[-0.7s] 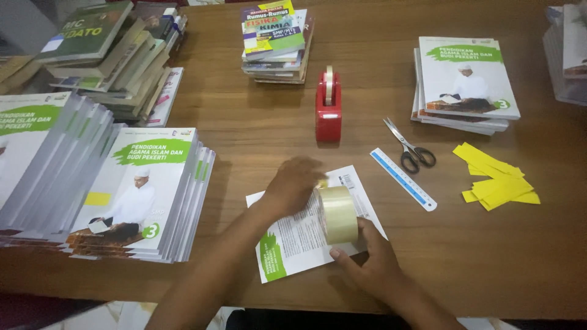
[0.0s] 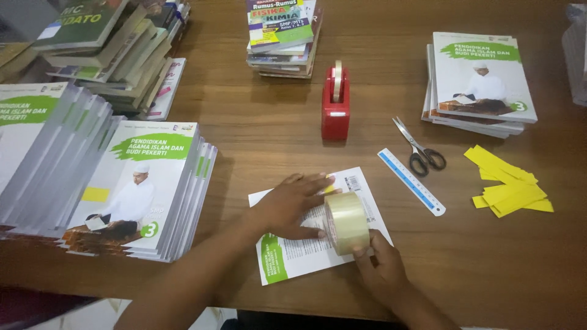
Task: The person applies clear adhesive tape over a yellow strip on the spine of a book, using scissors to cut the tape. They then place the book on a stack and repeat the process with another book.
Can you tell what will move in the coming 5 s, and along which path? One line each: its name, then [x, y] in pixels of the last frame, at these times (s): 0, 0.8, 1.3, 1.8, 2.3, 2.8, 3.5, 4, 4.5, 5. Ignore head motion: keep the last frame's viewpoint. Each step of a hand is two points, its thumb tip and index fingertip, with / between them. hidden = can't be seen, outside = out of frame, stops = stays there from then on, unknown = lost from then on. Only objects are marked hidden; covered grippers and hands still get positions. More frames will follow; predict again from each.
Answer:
white and green textbook with yellow spine strip: [317, 225] [313, 195] [311, 200] [295, 204] [288, 211] stops
wide roll of clear tape: [347, 223] [316, 195] [305, 203] [276, 215] [278, 219] [273, 219] [268, 219] [265, 221] stops
black-handled scissors: [418, 149] [418, 149] [418, 150] [396, 200] [342, 276] [338, 280] [323, 285] [315, 269] [311, 260] [312, 256]
left hand: [322, 237]/[332, 196] [273, 186]/[273, 148] [300, 228]/[285, 195] [261, 235]/[253, 207] [266, 236]/[255, 209] [260, 235]/[251, 208] [259, 239]/[245, 211] [256, 241]/[242, 213] [248, 240]/[237, 216] [251, 241]/[238, 215]
right hand: [357, 247]/[353, 236] [382, 238]/[384, 223] [417, 170]/[430, 172] [399, 209]/[391, 206] [355, 271]/[332, 292] [348, 283]/[329, 292] [327, 296]/[314, 291] [325, 272]/[305, 280] [322, 264]/[308, 276] [320, 256]/[312, 273]

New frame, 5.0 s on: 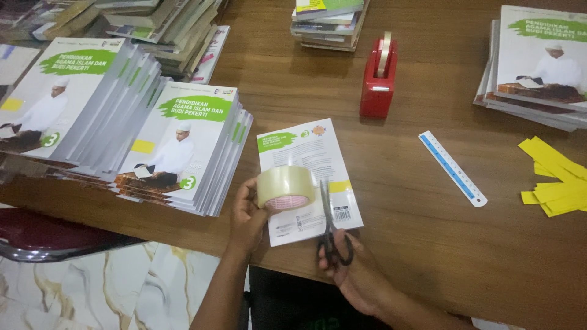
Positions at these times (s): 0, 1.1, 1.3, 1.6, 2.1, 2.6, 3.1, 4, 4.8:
white and green textbook with yellow spine strip: [307, 181] [307, 181] [307, 181] [304, 181] [294, 175] [294, 175] [299, 176] [330, 155] [336, 154]
wide roll of clear tape: [285, 188] [447, 127] [443, 132] [436, 132] stops
black-handled scissors: [331, 227] [440, 124] [434, 130] stops
left hand: [273, 207]/[262, 182] [435, 131]/[418, 137] [420, 145]/[417, 153] [348, 155]/[351, 132] [314, 226]/[299, 172] [312, 227]/[297, 171] [333, 224]/[328, 183] [272, 165]/[287, 134] [302, 143]/[284, 121]
right hand: [339, 230]/[329, 245] [442, 144]/[450, 134] [438, 151]/[446, 143] [422, 156]/[428, 140] [315, 252]/[330, 180] [315, 236]/[314, 197] [324, 235]/[346, 177] [366, 200]/[365, 171] [353, 226]/[347, 175]

